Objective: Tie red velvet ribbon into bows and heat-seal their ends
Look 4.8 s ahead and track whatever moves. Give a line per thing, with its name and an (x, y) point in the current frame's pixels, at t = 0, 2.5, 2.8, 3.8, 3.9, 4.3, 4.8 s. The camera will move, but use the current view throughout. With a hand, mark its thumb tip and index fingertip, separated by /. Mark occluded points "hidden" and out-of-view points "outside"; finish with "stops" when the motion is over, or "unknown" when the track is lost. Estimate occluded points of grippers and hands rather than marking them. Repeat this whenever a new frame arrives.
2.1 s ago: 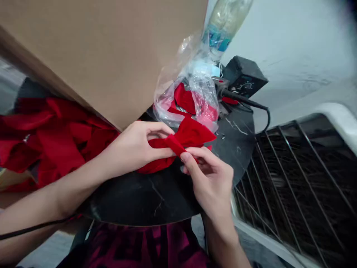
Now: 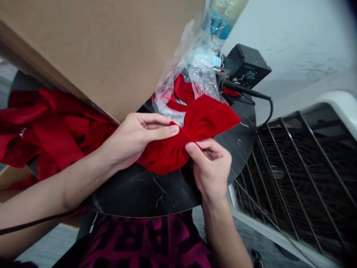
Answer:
red velvet bow: (184, 137) (181, 155) (180, 142) (183, 144) (183, 145) (179, 151) (180, 148)
left hand: (181, 132)/(178, 124) (186, 150)/(180, 151) (183, 142)/(175, 139) (183, 140)/(182, 142) (183, 142)/(183, 141) (184, 153)/(174, 137) (183, 143)/(171, 132)

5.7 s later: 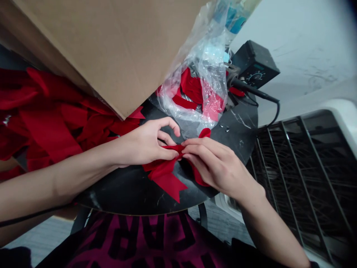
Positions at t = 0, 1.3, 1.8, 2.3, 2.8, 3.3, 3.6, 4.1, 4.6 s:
red velvet bow: (178, 154) (184, 155) (181, 150) (184, 123) (186, 125) (185, 127) (184, 126) (184, 147) (186, 147)
left hand: (183, 157)/(178, 138) (190, 156)/(188, 132) (183, 151)/(184, 142) (186, 121)/(184, 117) (187, 125)/(184, 117) (185, 125)/(178, 110) (183, 126)/(175, 112) (191, 145)/(186, 124) (189, 143)/(187, 131)
right hand: (189, 158)/(183, 154) (188, 150)/(183, 148) (186, 148)/(189, 132) (177, 141)/(179, 146) (185, 139)/(182, 139) (201, 144)/(208, 138) (195, 141)/(188, 139) (195, 147)/(189, 138) (197, 148)/(194, 146)

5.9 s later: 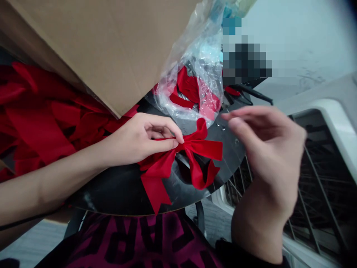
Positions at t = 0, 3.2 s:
red velvet bow: (184, 147) (172, 142)
black soldering iron: (245, 89) (216, 143)
left hand: (182, 144)/(183, 145) (168, 140)/(179, 134)
right hand: (224, 126)/(227, 118) (205, 140)/(202, 140)

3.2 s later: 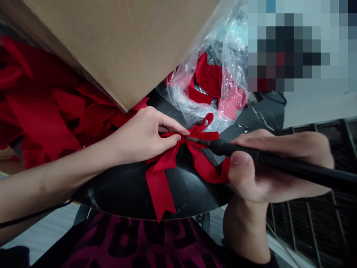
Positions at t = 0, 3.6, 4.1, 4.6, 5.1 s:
red velvet bow: (184, 143) (187, 140) (193, 136) (195, 141) (191, 141)
black soldering iron: (257, 159) outside (316, 76) (289, 73) (296, 70)
left hand: (180, 140)/(193, 134) (187, 137)/(186, 130) (196, 128)/(189, 127) (198, 133)/(193, 130) (191, 134)/(185, 129)
right hand: (230, 147)/(227, 148) outside (301, 66)/(306, 71) (268, 72)/(269, 70) (260, 135)/(267, 119)

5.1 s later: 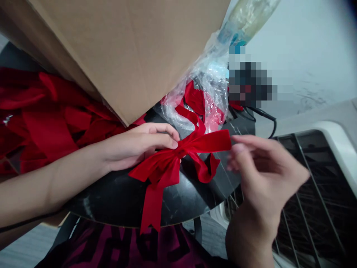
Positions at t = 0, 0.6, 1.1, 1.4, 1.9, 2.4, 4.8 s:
left hand: (180, 146)/(176, 142) (181, 144)/(179, 143) (184, 147)/(180, 144) (183, 144)/(181, 142) (181, 141)/(183, 139) (183, 144)/(182, 138) unknown
right hand: (229, 146)/(232, 135) (188, 162)/(181, 155) (187, 163)/(185, 159) (192, 164)/(198, 152) (196, 171)/(200, 165) (206, 166)/(207, 164) (56, 100)/(58, 96)

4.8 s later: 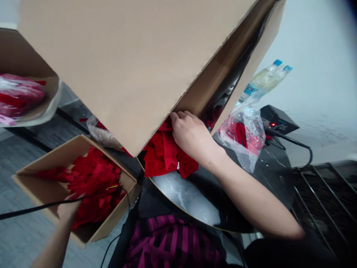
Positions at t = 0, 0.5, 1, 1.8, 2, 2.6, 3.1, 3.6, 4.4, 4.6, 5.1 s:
red velvet bow: hidden hidden (252, 185) (242, 168) (243, 164) (243, 164) (243, 164) (243, 164) (243, 164) (243, 164) (239, 169)
short red velvet strip: hidden hidden hidden hidden hidden (239, 134) (244, 135) (261, 142) (259, 137) (259, 138) (278, 174)

